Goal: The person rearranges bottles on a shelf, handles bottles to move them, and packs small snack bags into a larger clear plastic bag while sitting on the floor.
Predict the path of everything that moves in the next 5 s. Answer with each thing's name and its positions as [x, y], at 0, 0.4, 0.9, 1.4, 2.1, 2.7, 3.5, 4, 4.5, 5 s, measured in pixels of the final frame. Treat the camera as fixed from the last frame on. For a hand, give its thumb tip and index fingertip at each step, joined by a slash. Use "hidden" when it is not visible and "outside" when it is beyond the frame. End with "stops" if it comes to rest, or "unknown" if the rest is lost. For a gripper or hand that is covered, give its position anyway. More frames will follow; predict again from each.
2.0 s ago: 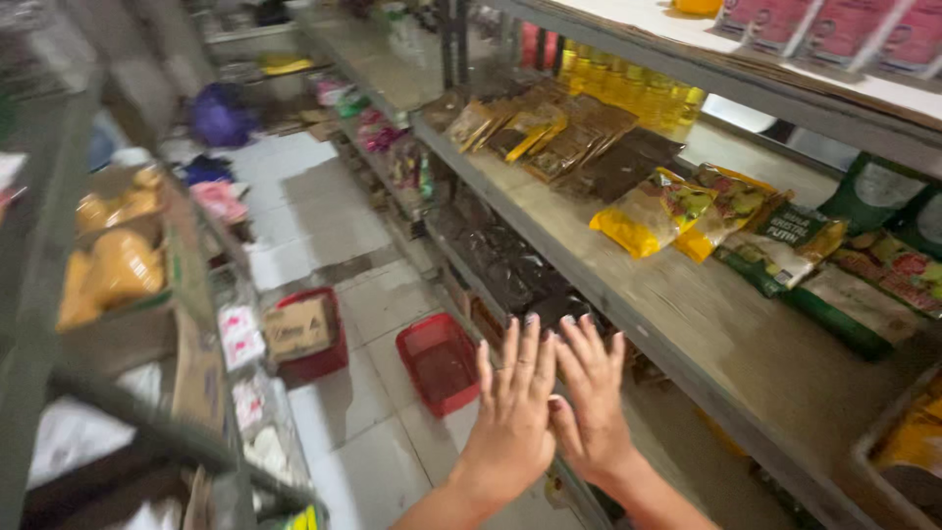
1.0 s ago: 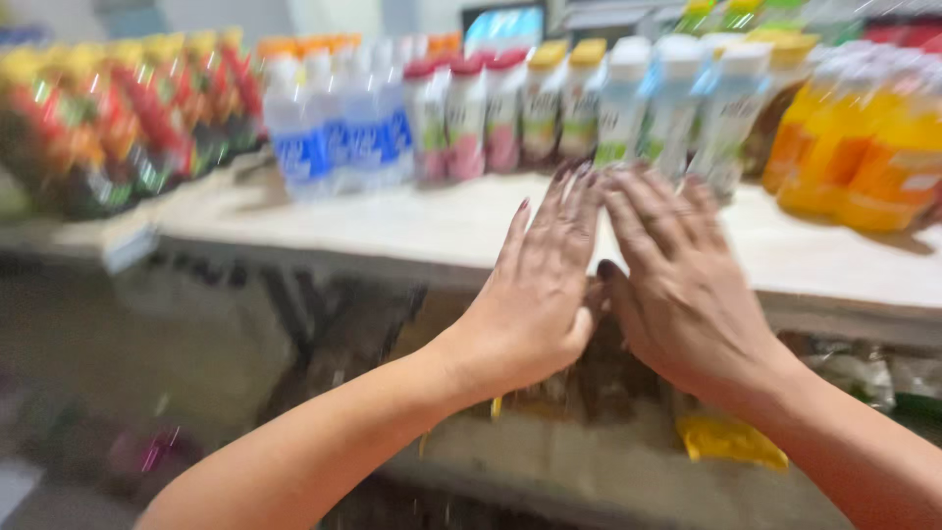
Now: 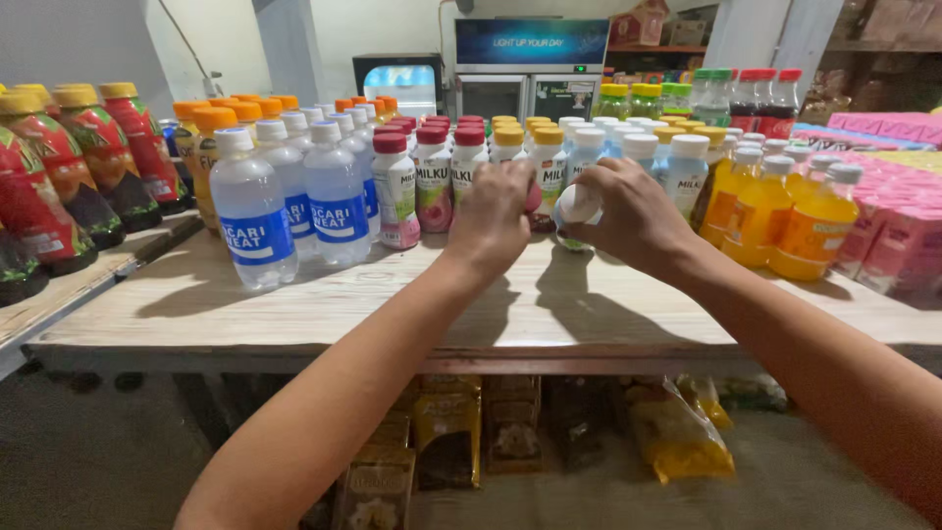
pink milk bottle with red cap: [521, 203] outside outside hidden hidden hidden hidden hidden hidden hidden
light blue milk bottle with white cap: [577, 216] outside outside hidden hidden hidden hidden hidden hidden hidden
left hand: [522, 214]/[528, 176] outside outside unknown
right hand: [565, 233]/[576, 188] outside outside unknown

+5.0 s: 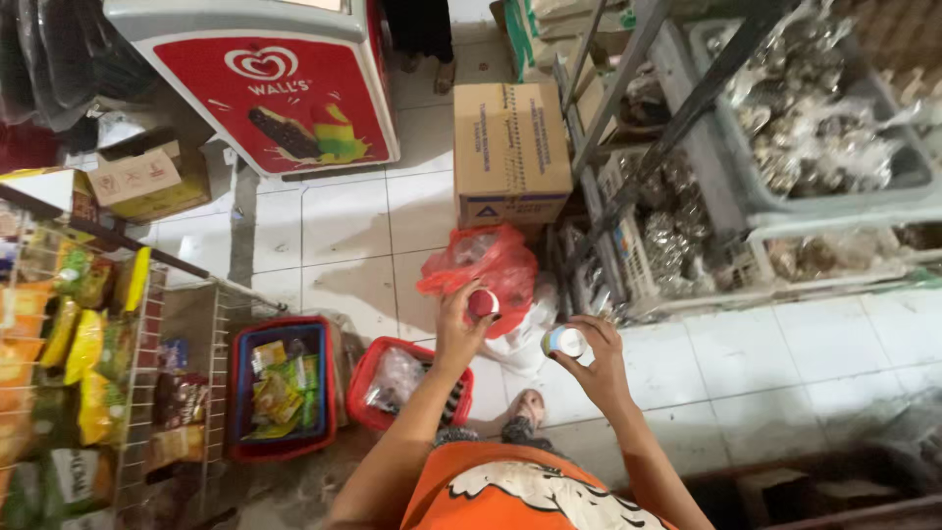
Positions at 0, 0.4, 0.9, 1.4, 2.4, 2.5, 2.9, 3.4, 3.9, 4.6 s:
pink milk bottle with red cap: [481, 305] [476, 291] [491, 251] [483, 158] [490, 142] stops
light blue milk bottle with white cap: [564, 343] [605, 291] [597, 262] [543, 160] [502, 139] stops
left hand: [493, 317]/[479, 282] [492, 297]/[473, 269] [504, 257]/[487, 227] [493, 163]/[480, 135] [493, 174]/[469, 145] [487, 202]/[466, 171] [528, 286]/[510, 246] [555, 343]/[544, 302] [539, 346]/[523, 305] [447, 296]/[423, 261]
right hand: [553, 356]/[565, 328] [598, 301]/[610, 277] [585, 269]/[599, 248] [535, 162]/[544, 146] [504, 180]/[512, 146] [497, 209]/[500, 172] [523, 291]/[521, 248] [559, 342]/[552, 298] [549, 354]/[529, 313] [454, 298]/[448, 258]

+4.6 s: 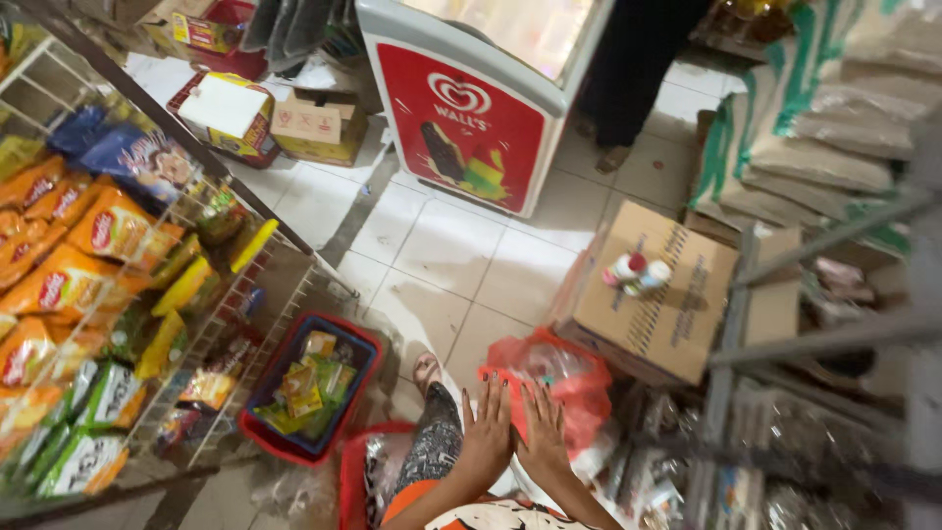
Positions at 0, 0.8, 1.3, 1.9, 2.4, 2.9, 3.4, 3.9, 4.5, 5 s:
drink bottle with orange cap: hidden outside outside outside [408, 31] [406, 107] [402, 173] [390, 228] [334, 422] [313, 490]
left hand: [508, 429]/[503, 385] [442, 174]/[436, 130] [432, 35]/outside [429, 23]/outside [408, 42]/[419, 7] [391, 121]/[422, 111] [379, 168]/[415, 171] [374, 213]/[392, 231] [320, 395]/[323, 442] [320, 471]/[295, 525]
right hand: [513, 430]/[528, 388] [445, 174]/[449, 136] [444, 49]/[451, 13] outside [396, 13]/outside [400, 76]/[422, 74] [382, 142]/[420, 185] [397, 225]/[407, 250] [368, 391]/[354, 420] [327, 492]/[281, 529]

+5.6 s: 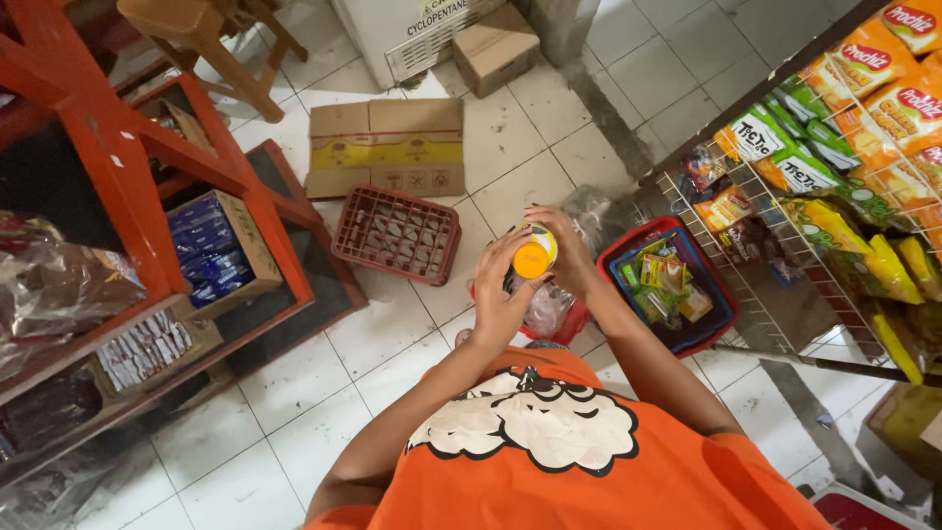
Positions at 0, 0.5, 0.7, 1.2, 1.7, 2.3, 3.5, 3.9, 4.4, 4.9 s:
left hand: [545, 277]/[529, 240] [548, 273]/[526, 238] [548, 272]/[525, 237] [547, 273]/[524, 238] [548, 271]/[525, 236] [548, 274]/[525, 238] [543, 269]/[525, 231] [571, 279]/[547, 239] stops
right hand: [529, 263]/[527, 221] [531, 267]/[528, 222] [528, 266]/[525, 222] [525, 267]/[524, 223] [522, 267]/[522, 222] [523, 270]/[522, 225] [522, 275]/[530, 228] [536, 280]/[554, 219] [529, 275]/[548, 217] [527, 278]/[545, 220]

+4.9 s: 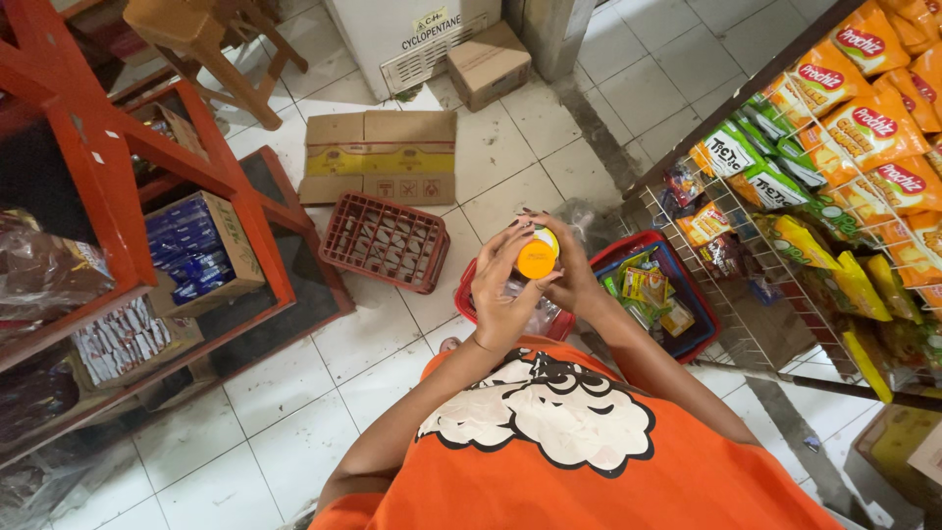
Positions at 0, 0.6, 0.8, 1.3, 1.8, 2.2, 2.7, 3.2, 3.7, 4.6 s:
drink bottle with orange cap: [537, 255] [531, 253] [534, 255] [534, 252] [534, 253] [537, 253] [546, 254] [588, 253] [611, 263] [612, 264]
left hand: [557, 273]/[531, 237] [550, 270]/[526, 232] [552, 270]/[528, 234] [551, 270]/[529, 233] [551, 273]/[530, 236] [553, 273]/[533, 234] [561, 275]/[546, 236] [603, 277]/[594, 236] [623, 286]/[619, 244] [622, 287]/[621, 246]
right hand: [520, 277]/[536, 218] [519, 279]/[532, 222] [523, 281]/[534, 225] [526, 280]/[536, 222] [531, 280]/[536, 224] [535, 281]/[540, 221] [569, 263]/[569, 227] [615, 254]/[610, 245] [630, 281]/[630, 259] [632, 278]/[629, 259]

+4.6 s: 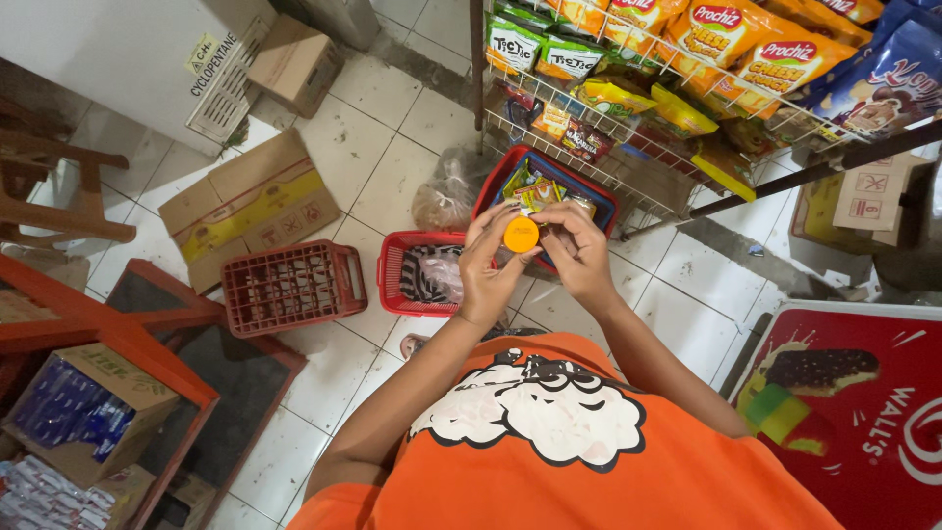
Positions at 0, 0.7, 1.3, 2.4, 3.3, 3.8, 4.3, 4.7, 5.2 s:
drink bottle with orange cap: [520, 231] [521, 233] [518, 232] [515, 232] [512, 229] [509, 230] [504, 228] [513, 231] [527, 272]
left hand: [538, 249]/[518, 211] [538, 250]/[518, 213] [534, 248]/[513, 213] [529, 250]/[509, 212] [516, 248]/[507, 210] [518, 250]/[505, 210] [504, 248]/[498, 211] [517, 251]/[507, 215] [531, 287]/[536, 251]
right hand: [546, 235]/[534, 219] [544, 236]/[534, 221] [540, 236]/[530, 220] [542, 257]/[523, 242] [537, 258]/[512, 239] [536, 259]/[511, 239] [536, 257]/[513, 240] [540, 262]/[520, 242] [539, 300]/[558, 266]

